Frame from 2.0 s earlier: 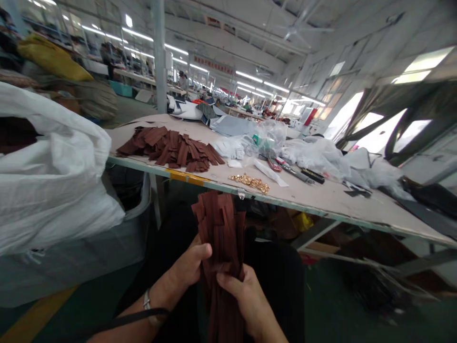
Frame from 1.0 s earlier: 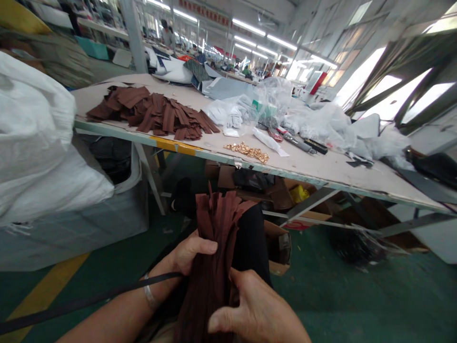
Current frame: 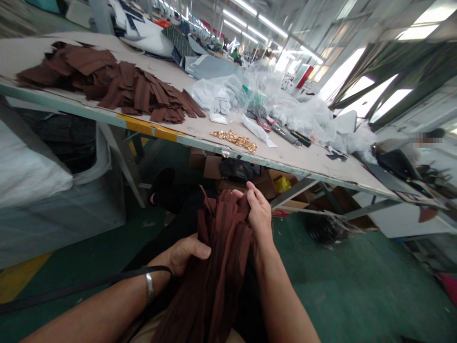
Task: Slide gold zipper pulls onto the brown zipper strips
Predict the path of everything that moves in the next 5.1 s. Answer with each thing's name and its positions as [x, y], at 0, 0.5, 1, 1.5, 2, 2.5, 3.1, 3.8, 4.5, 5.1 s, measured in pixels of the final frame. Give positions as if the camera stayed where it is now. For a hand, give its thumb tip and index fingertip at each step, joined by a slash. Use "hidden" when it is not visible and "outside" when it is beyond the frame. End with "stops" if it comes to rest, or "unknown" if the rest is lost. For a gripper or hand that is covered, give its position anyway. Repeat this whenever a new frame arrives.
bundle of brown zipper strips: [220, 257] [226, 258] [225, 263] [223, 264] [212, 272] [225, 267] [224, 270] [225, 266] [227, 269] [225, 272]
left hand: [206, 258]/[231, 236] [214, 262]/[239, 245] [219, 261]/[240, 242] [220, 259]/[240, 249] unknown
right hand: [245, 188]/[247, 182] [251, 178]/[239, 178] [214, 198]/[217, 189] [327, 146]/[323, 141] [231, 216]/[235, 199] [261, 193]/[252, 190] [245, 205]/[233, 198] [232, 196]/[232, 188] [230, 201]/[228, 193] [227, 213]/[223, 210]

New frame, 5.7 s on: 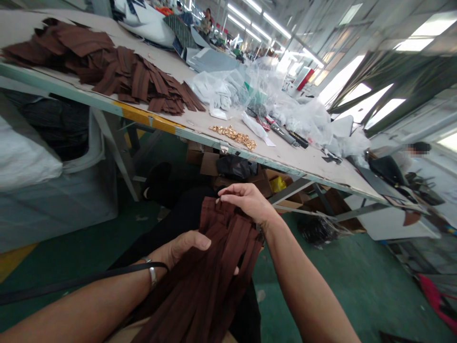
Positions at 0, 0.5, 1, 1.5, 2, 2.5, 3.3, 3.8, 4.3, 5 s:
bundle of brown zipper strips: [216, 262] [214, 267] [212, 268] [211, 268] [206, 267] [205, 263] [196, 253] [197, 248] [197, 249] [223, 246]
left hand: [208, 247]/[237, 258] [220, 215]/[244, 241] [209, 211]/[238, 233] [216, 239]/[237, 251] [218, 236]/[228, 252] [219, 229]/[231, 247] [208, 214]/[219, 208] [211, 215]/[225, 215] [201, 217]/[213, 218] [204, 192]/[220, 205]
right hand: [220, 198]/[219, 195] [264, 166]/[263, 153] [224, 213]/[220, 199] [227, 210]/[214, 192] [255, 268]/[264, 297] [256, 263]/[261, 272] [236, 225]/[230, 219] [208, 226]/[203, 222] [202, 224]/[201, 217] [229, 226]/[222, 217]

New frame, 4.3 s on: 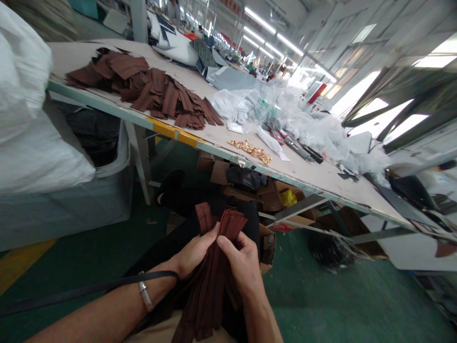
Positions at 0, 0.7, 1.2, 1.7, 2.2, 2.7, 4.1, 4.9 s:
bundle of brown zipper strips: [213, 265] [242, 266] [211, 258] [203, 248] [204, 229] [202, 238] [198, 240] [198, 241]
left hand: [217, 230]/[227, 232] [222, 206]/[237, 221] [220, 244]/[233, 226] [219, 228]/[223, 217] [213, 203]/[215, 202] [206, 202]/[212, 204] [206, 214]/[211, 202] [193, 205]/[211, 211]
right hand: [219, 239]/[218, 231] [252, 246]/[243, 235] [212, 232]/[219, 218] [232, 255]/[229, 245] [193, 273]/[202, 280] [274, 291]/[258, 270] [218, 277]/[224, 287] [221, 249]/[216, 254]

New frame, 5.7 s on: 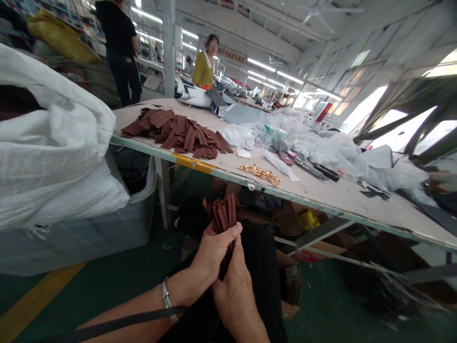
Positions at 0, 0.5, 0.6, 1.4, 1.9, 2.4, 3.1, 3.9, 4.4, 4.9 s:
bundle of brown zipper strips: [224, 233] [238, 270] [234, 278] [230, 295] [228, 298] [224, 273] [227, 167] [224, 129] [220, 183] [216, 207]
left hand: [242, 226]/[236, 222] [231, 230]/[245, 232] [236, 242]/[246, 237] [241, 279]/[251, 266] [238, 288]/[250, 274] [235, 248]/[241, 240] [241, 157]/[240, 150] [233, 120]/[234, 121] [227, 156]/[229, 159] [219, 175]/[223, 174]
right hand: [214, 267]/[233, 229] [233, 285]/[223, 274] [226, 291]/[215, 283] [242, 227]/[242, 217] [243, 233]/[235, 218] [243, 258]/[233, 231] [213, 187]/[213, 172] [219, 149]/[217, 144] [227, 199]/[219, 198] [254, 242]/[243, 231]

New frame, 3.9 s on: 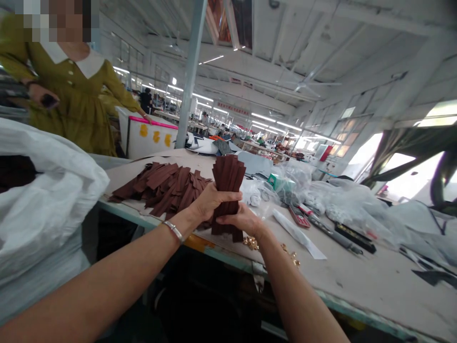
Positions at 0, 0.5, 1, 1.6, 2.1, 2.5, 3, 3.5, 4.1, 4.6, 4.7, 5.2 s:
bundle of brown zipper strips: [228, 196] [214, 301] [207, 338] outside outside outside outside outside [221, 298] [218, 311] [223, 313] [232, 325]
gold zipper pull: hidden hidden hidden hidden hidden hidden hidden hidden hidden hidden [263, 250] [260, 278]
left hand: [238, 187]/[239, 187] [228, 247]/[230, 253] [217, 264]/[223, 265] [223, 319]/[228, 298] outside outside/[226, 328] outside outside [241, 280]/[242, 276] [238, 292]/[238, 291] [242, 295]/[242, 293] [254, 310]/[253, 305]
right hand: [219, 222]/[218, 213] outside/[211, 329] outside outside outside outside outside/[237, 342] outside [251, 245]/[254, 245] [257, 244]/[256, 245] [264, 253]/[262, 255] [264, 285]/[259, 290]

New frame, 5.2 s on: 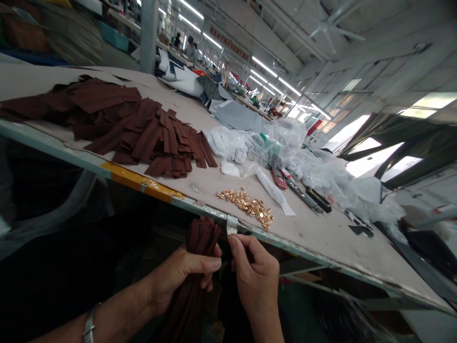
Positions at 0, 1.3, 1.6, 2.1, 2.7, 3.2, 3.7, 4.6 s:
bundle of brown zipper strips: [194, 274] [202, 278] [198, 272] [204, 275] [204, 261] [209, 255] [210, 252] [202, 254]
single brown zipper strip: hidden [228, 277] [224, 272] [228, 274] [226, 265] [228, 261] stops
left hand: [221, 261]/[220, 256] [231, 273]/[226, 267] [229, 255]/[220, 247] [231, 253]/[222, 245] [231, 244]/[221, 235] [232, 244]/[228, 238] [233, 242]/[230, 238] [230, 239]/[223, 234]
right hand: [235, 239]/[228, 243] [231, 254]/[232, 269] [230, 256]/[227, 256] [236, 265]/[234, 263] [240, 249]/[241, 265] [238, 244]/[240, 260] [238, 242]/[239, 257] [236, 240]/[234, 234]

